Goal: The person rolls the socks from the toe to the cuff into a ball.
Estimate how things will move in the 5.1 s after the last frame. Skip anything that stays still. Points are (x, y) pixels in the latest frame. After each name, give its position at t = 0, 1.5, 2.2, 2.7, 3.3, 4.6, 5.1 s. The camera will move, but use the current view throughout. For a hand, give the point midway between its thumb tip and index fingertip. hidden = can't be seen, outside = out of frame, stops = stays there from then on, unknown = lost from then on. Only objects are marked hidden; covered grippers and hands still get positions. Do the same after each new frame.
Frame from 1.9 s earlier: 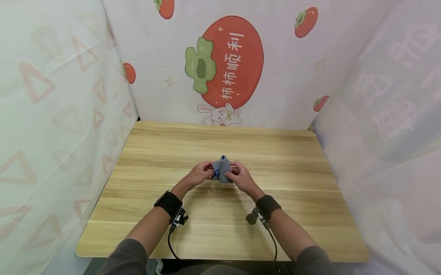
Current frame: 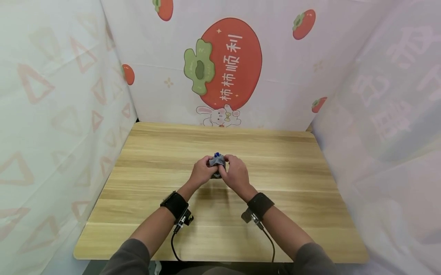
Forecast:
gray socks with blue trim: (216, 165) (222, 174) (223, 176) (224, 177) (222, 174) stops
left hand: (217, 164) (222, 173) (224, 176) (224, 174) (221, 169) stops
right hand: (222, 162) (227, 162) (229, 166) (229, 169) (229, 165) stops

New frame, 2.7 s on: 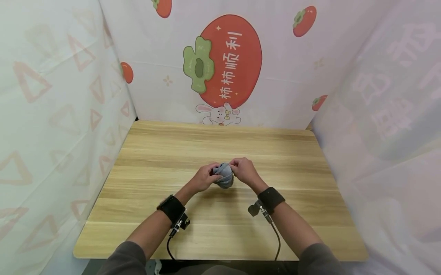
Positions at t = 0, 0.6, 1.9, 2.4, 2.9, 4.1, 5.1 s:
left hand: (224, 173) (221, 168) (223, 169) (222, 167) (220, 165) (221, 171) (221, 165)
right hand: (229, 168) (229, 164) (230, 166) (229, 165) (227, 167) (229, 171) (233, 179)

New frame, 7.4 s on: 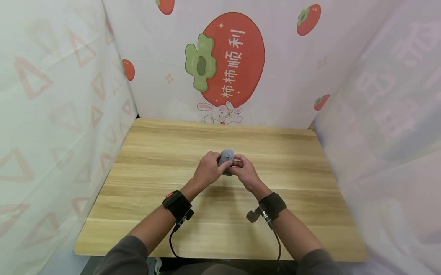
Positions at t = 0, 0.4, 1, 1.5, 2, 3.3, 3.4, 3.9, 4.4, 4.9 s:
left hand: (226, 161) (224, 161) (227, 164) (227, 167) (224, 166) (223, 173) (223, 174) (224, 175) (224, 166) (224, 167)
right hand: (228, 163) (227, 164) (228, 159) (226, 164) (227, 163) (232, 157) (232, 156) (232, 153) (232, 150) (230, 157)

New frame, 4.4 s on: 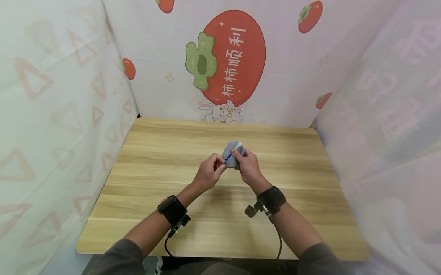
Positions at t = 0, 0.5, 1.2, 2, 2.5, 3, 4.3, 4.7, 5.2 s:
gray socks with blue trim: (233, 154) (234, 159) (235, 157) (238, 154) (237, 154) (234, 156) (230, 166) (228, 165) (226, 168)
left hand: (225, 166) (224, 167) (225, 167) (228, 171) (233, 171) (236, 174) (231, 159) stops

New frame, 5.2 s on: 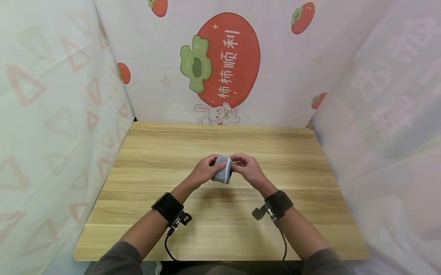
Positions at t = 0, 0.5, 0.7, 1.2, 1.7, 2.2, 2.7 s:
gray socks with blue trim: (223, 170) (222, 172) (225, 174) (222, 177) (219, 180) (221, 184) (221, 189)
left hand: (225, 161) (226, 164) (228, 164) (231, 168) (228, 167) (221, 175) (220, 180)
right hand: (230, 162) (230, 164) (230, 163) (230, 171) (227, 173) (227, 179) (226, 182)

